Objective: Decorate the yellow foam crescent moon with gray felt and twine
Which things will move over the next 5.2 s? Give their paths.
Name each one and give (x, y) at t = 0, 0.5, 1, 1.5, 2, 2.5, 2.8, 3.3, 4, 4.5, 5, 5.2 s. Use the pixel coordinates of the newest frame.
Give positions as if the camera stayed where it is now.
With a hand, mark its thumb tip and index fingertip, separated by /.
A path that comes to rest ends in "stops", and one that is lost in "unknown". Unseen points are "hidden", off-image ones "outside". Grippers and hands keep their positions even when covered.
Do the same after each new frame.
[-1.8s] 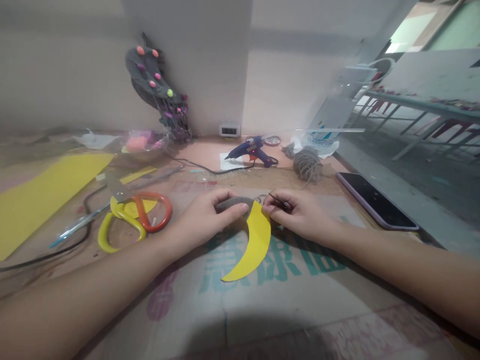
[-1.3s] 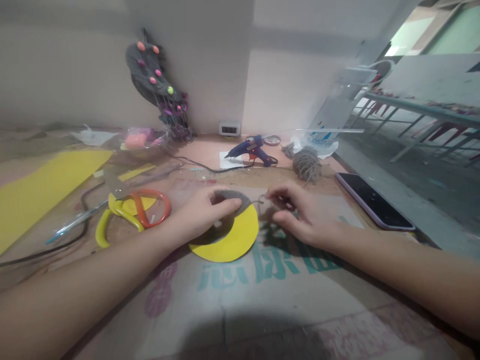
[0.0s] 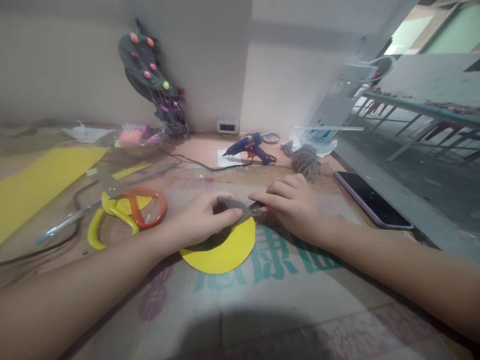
small dark metal tool: (257, 206) (257, 207) (257, 207) (257, 207) (257, 209) (256, 208) (256, 209) (258, 205) (259, 206) (257, 210) (255, 213) (265, 200)

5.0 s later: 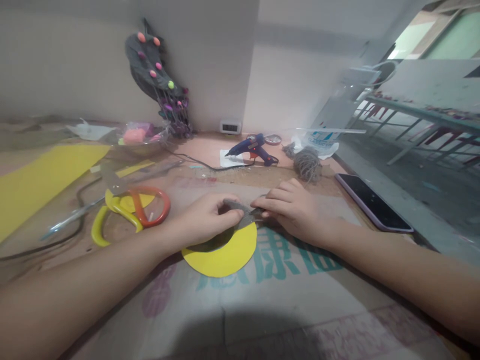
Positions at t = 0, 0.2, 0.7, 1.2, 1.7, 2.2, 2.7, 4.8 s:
yellow foam crescent moon: (239, 248) (241, 244) (248, 232) (252, 236) (250, 206) (255, 200) (264, 191) hidden
small dark metal tool: (258, 212) (268, 199) (283, 214) hidden hidden hidden hidden hidden
left hand: (240, 214)/(239, 222) (242, 210)/(241, 218) (246, 197)/(241, 207) (246, 205)/(241, 212) (235, 180)/(234, 188) (237, 176)/(230, 188) (240, 184)/(230, 205) unknown
right hand: (261, 214)/(253, 206) (269, 205)/(259, 196) (260, 218)/(263, 224) (282, 173)/(271, 174) (243, 160)/(241, 158) (259, 196)/(263, 198) (278, 199)/(271, 198) (366, 161)/(355, 164)

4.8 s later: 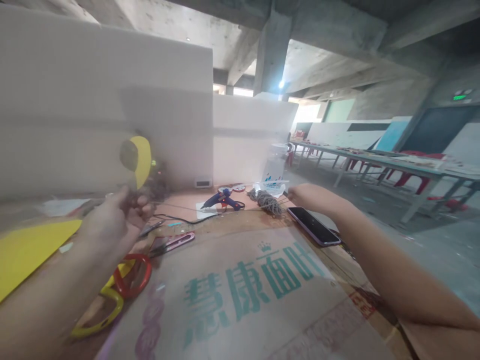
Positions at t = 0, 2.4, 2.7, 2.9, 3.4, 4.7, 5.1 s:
yellow foam crescent moon: hidden (206, 197) (206, 197) (206, 196) (206, 197) hidden (232, 235)
right hand: (295, 199)/(291, 201) (266, 211)/(275, 210) (267, 210)/(272, 213) (273, 206)/(275, 210) (279, 212)/(272, 211) (278, 215)/(262, 215) (250, 209)/(246, 201)

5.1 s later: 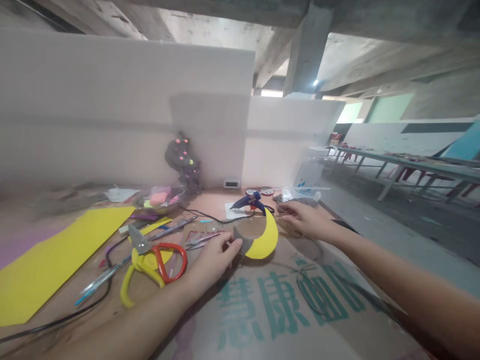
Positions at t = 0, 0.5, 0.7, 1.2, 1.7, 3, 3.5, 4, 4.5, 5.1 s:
yellow foam crescent moon: (265, 241) (265, 241) (265, 240) (245, 221) stops
blue hot glue gun: (250, 202) (250, 201) (258, 196) (288, 218) (277, 241) (275, 244) (276, 244) (276, 239) (278, 236) (275, 241)
left hand: (243, 239)/(237, 252) (243, 242)/(240, 250) (242, 241)/(238, 250) (228, 226)/(221, 241) (231, 230)/(225, 242) stops
right hand: (282, 215)/(277, 207) (249, 210)/(251, 208) (254, 206)/(255, 206) (279, 230)/(279, 232) (268, 251)/(270, 252) (265, 254)/(271, 251) (267, 253)/(276, 252) (268, 249)/(272, 248) (272, 244)/(273, 244) (268, 250)/(274, 250)

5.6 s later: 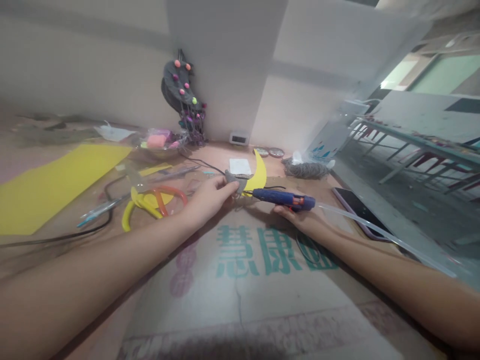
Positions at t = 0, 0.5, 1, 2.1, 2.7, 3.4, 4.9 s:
blue hot glue gun: (283, 199) (284, 199) (285, 199) (287, 195) (287, 193) (290, 192) (254, 157)
right hand: (272, 204)/(271, 199) (273, 204)/(270, 196) (271, 205)/(269, 198) (274, 200)/(276, 200) (276, 198)/(283, 203) (277, 197)/(282, 200) (261, 164)/(262, 163)

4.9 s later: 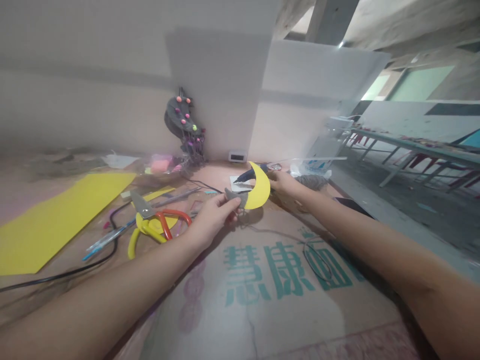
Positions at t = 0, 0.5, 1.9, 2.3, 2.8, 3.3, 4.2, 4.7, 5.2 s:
yellow foam crescent moon: (259, 193) (254, 187) (270, 222) (273, 227) (272, 231) (273, 234) (275, 239) (272, 233) (272, 237)
blue hot glue gun: (253, 175) (266, 179) stops
left hand: (243, 199)/(236, 208) (242, 198)/(238, 206) (262, 233)/(255, 227) (263, 237)/(256, 231) (265, 241)/(257, 234) unknown
right hand: (261, 181)/(262, 180) (246, 232)/(241, 225) (276, 208)/(279, 213) (272, 208)/(272, 207) (270, 209)/(271, 211) (273, 204)/(270, 204) (278, 202)/(280, 204) (266, 208)/(255, 205) (259, 224)/(260, 222)

